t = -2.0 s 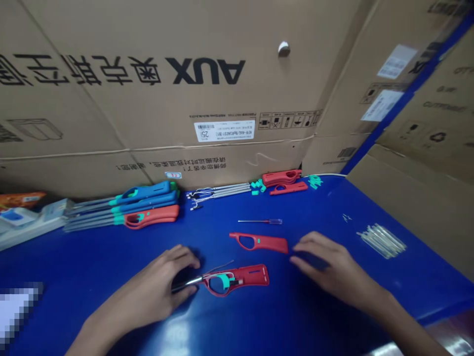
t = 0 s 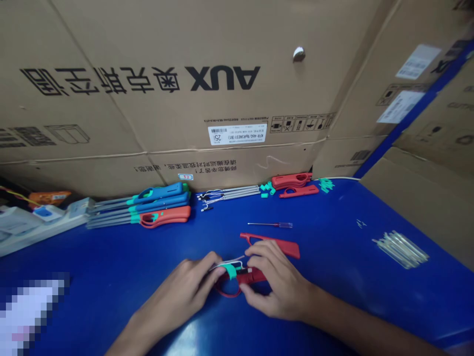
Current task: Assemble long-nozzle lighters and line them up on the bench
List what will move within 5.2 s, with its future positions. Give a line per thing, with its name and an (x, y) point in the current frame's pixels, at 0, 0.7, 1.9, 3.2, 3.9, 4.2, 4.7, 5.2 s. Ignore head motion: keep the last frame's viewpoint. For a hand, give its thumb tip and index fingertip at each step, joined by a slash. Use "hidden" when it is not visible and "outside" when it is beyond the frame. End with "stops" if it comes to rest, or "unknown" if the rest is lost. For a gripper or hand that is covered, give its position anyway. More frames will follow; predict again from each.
red casing half with green switch: (273, 243) (273, 243) (273, 243) (273, 243) (268, 244) (255, 255) (241, 269) (241, 269)
metal nozzle tube with wires: hidden hidden (224, 205) (234, 196) hidden hidden hidden hidden
green plastic trigger: (230, 270) (232, 329) (324, 190) hidden hidden hidden hidden hidden
left hand: (222, 271)/(223, 278) (222, 274)/(231, 266) (218, 204)/(209, 201) (205, 228)/(207, 226) (222, 284)/(227, 265) (206, 273)/(217, 261) (208, 273)/(222, 258) (210, 272)/(222, 266)
right hand: (246, 285)/(244, 272) (247, 307)/(236, 313) (319, 190)/(318, 194) (228, 215)/(233, 199) (276, 256)/(265, 240) (264, 264)/(251, 254) (251, 281)/(242, 274) (250, 279)/(244, 276)

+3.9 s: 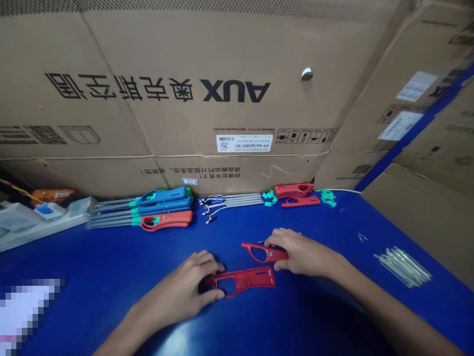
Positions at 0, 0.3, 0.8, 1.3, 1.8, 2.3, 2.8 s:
red lighter casing half: (242, 282) (242, 283) (241, 287) (241, 286) (241, 285) (246, 266) (294, 224)
red casing half with green switch: (270, 254) (257, 265) (242, 280) (242, 279) (241, 279) (248, 261) (298, 220)
left hand: (222, 294)/(227, 274) (206, 282)/(218, 269) (208, 282)/(223, 266) (210, 281)/(222, 275) (212, 280)/(214, 291) (212, 262)/(220, 262) (274, 228)/(276, 225)
right hand: (277, 267)/(266, 249) (266, 275)/(253, 264) (252, 292)/(243, 285) (251, 290)/(244, 287) (249, 288)/(241, 285) (262, 268)/(259, 268) (313, 225)/(303, 215)

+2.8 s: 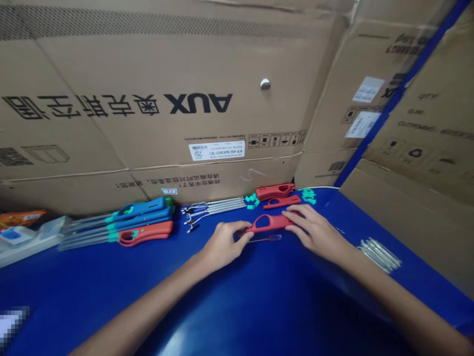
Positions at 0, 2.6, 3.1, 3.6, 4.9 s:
red lighter casing half: (270, 225) (281, 201) stops
red casing half with green switch: (270, 222) (281, 199) stops
right hand: (288, 225)/(280, 216) (295, 200)/(290, 196) (295, 200)/(289, 197) (295, 200)/(289, 196) (299, 202)/(289, 195)

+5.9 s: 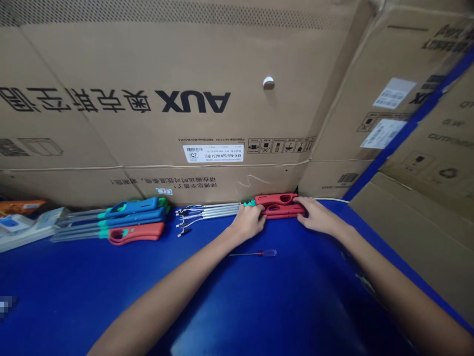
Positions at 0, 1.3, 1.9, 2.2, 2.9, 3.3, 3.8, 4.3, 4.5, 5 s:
red lighter casing half: (282, 211) (282, 211) (274, 210) (272, 209) (277, 211) (279, 210) stops
red casing half with green switch: (282, 209) (282, 209) (274, 207) (272, 205) (277, 208) (279, 208) stops
right hand: (299, 214)/(292, 201) (304, 214)/(300, 200) (278, 214)/(277, 204) (277, 211)/(279, 201) (281, 207)/(280, 197) (285, 208)/(284, 197) (299, 216)/(298, 213) (296, 214)/(294, 211) stops

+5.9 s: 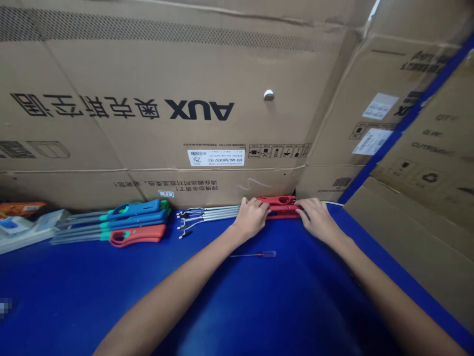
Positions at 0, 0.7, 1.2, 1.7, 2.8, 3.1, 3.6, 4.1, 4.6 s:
left hand: (269, 210)/(267, 209) (264, 214)/(262, 213) (266, 216)/(265, 214) (267, 217)/(267, 213) (268, 217)/(267, 214) (268, 218)/(268, 213) (259, 222)/(258, 215) (198, 258)/(205, 253) (180, 276)/(188, 270)
right hand: (298, 209)/(293, 206) (290, 213)/(286, 212) (292, 215)/(288, 213) (292, 215)/(289, 212) (293, 216)/(289, 213) (295, 217)/(290, 211) (302, 218)/(294, 209) (292, 218)/(287, 213) (278, 220)/(272, 215)

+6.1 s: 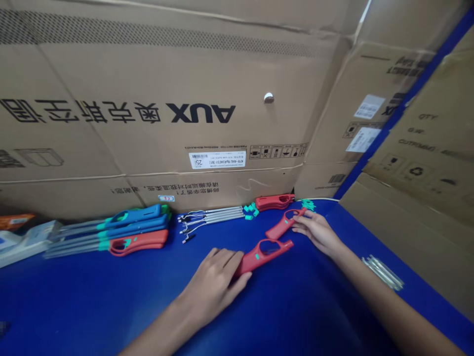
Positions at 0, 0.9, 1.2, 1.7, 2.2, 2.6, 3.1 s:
red lighter casing half: (256, 260) (240, 288) stops
red casing half with green switch: (256, 257) (239, 285) stops
red lighter handle shell: (284, 225) (275, 224) (281, 223) (274, 218) (284, 223) (281, 221) (274, 217)
left hand: (247, 273)/(246, 260) (222, 302)/(227, 283) stops
right hand: (291, 217)/(295, 215) (274, 220)/(266, 219) (284, 229)/(280, 226) (280, 222)/(277, 224) (296, 216)/(297, 222) (288, 225)/(292, 229) (286, 219)/(280, 218)

